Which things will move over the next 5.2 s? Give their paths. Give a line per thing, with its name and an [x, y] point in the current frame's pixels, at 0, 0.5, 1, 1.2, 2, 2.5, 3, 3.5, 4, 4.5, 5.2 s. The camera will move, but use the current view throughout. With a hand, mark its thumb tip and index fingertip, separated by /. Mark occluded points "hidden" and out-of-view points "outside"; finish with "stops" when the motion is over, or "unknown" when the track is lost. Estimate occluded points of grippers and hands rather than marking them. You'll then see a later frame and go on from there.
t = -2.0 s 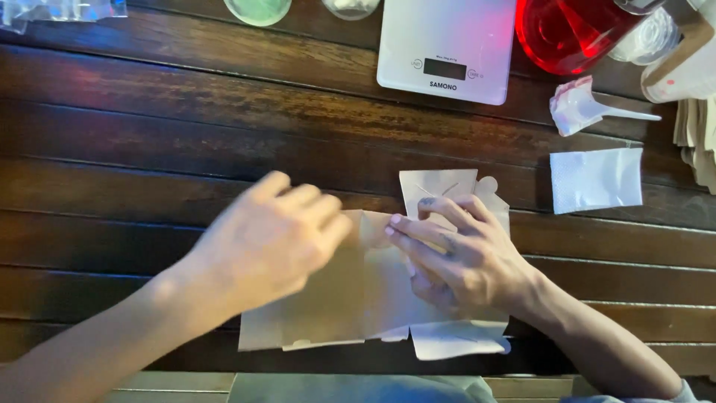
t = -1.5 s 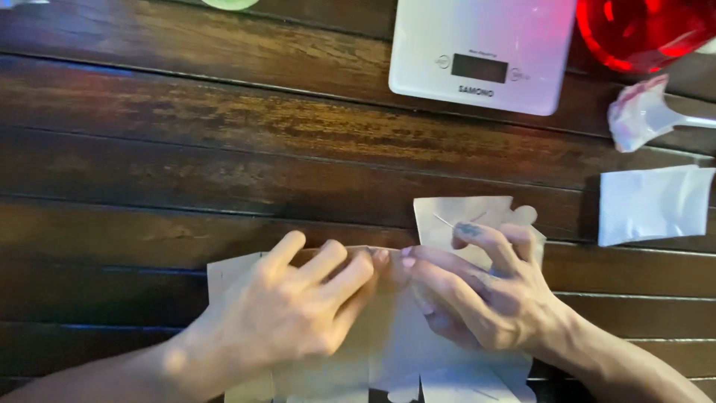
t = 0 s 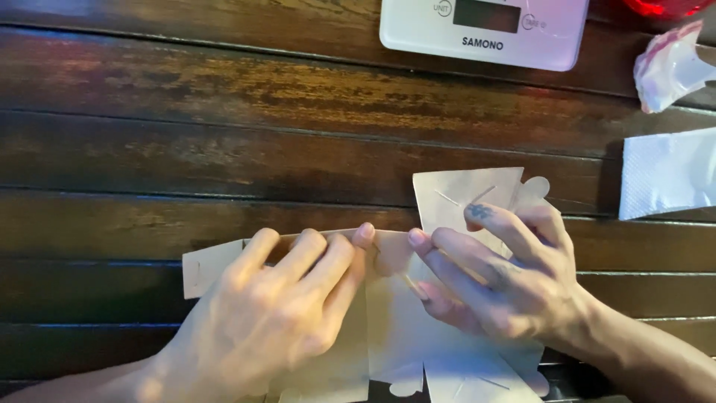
flat die-cut cardboard box blank: [383, 308] [375, 313] [377, 316] [377, 315] [375, 312] [375, 312] [376, 315] [376, 325] [344, 325] [331, 321] [323, 331]
left hand: [336, 272]/[356, 246] [336, 273]/[354, 248] [344, 267]/[358, 244] [343, 266]/[353, 249] [343, 271]/[357, 245] [339, 266]/[358, 239] [338, 269]/[348, 249] [385, 319]/[351, 236] [342, 259]/[319, 257] [313, 248]/[305, 250] [297, 263]/[308, 264]
right hand: [415, 277]/[420, 241] [387, 283]/[403, 244] [386, 271]/[392, 255] [384, 268]/[393, 265] [399, 260]/[396, 261] [401, 271]/[402, 259] [426, 274]/[421, 245] [443, 253]/[452, 204] [426, 244]/[463, 178] [417, 250]/[447, 159] [474, 364]/[448, 281]

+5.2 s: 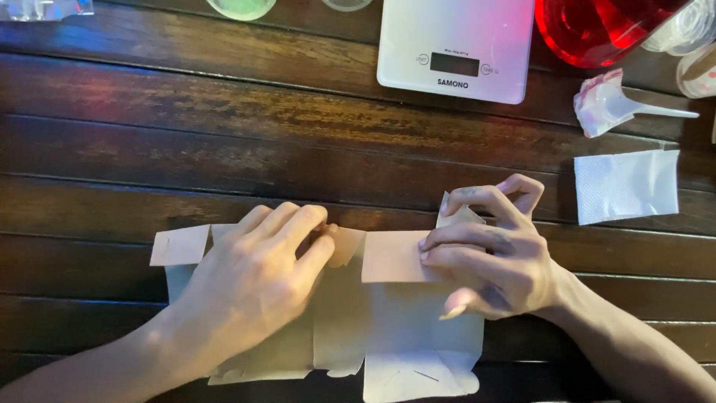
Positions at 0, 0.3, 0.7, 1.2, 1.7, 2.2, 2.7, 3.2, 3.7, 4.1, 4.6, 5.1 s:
flat die-cut cardboard box blank: [329, 298] [326, 297] [323, 294] [324, 290] [327, 286] [318, 293] [314, 291] [320, 290] [311, 294] [310, 294] [317, 296] [322, 299]
left hand: [309, 247]/[318, 249] [354, 253]/[325, 248] [339, 267]/[344, 259] [328, 290]/[354, 255] [340, 282]/[373, 245] [323, 302]/[368, 253] [326, 301]/[365, 252] [340, 327]/[367, 251] [327, 307]/[364, 255] [328, 315]/[362, 254] [326, 313]/[365, 256] [335, 311]/[366, 256]
right hand: [448, 312]/[430, 260] [403, 263]/[417, 245] [410, 258]/[379, 232] [420, 280]/[420, 228] [417, 273]/[424, 226] [394, 291]/[401, 235] [398, 295]/[397, 230] [404, 269]/[422, 234] [376, 296]/[384, 238] [378, 288]/[381, 233] [376, 299]/[386, 232] [392, 303]/[399, 233]

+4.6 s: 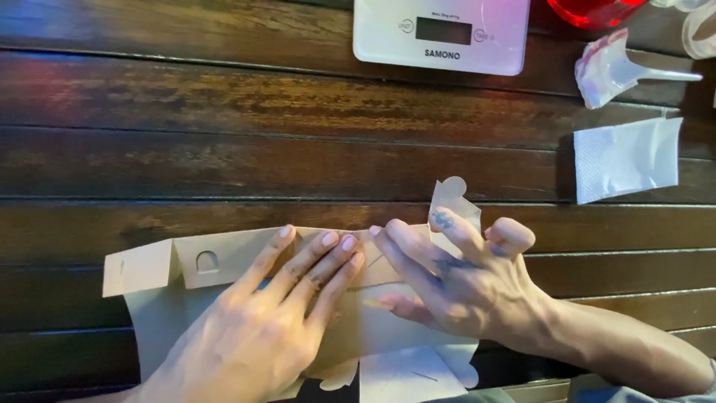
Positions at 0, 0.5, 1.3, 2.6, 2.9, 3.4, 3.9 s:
flat die-cut cardboard box blank: [308, 307] [313, 311] [324, 302] [292, 308] [286, 308] [286, 307] [296, 309]
left hand: [319, 321]/[357, 259] [329, 318]/[359, 259] [337, 313]/[362, 257] [308, 327]/[346, 258] [306, 321]/[340, 258] [306, 325]/[339, 259] [303, 315]/[343, 258]
right hand: [373, 305]/[379, 230] [391, 310]/[394, 230] [431, 290]/[419, 228] [372, 343]/[356, 231] [381, 344]/[364, 235] [388, 332]/[385, 236] [400, 298]/[409, 231]

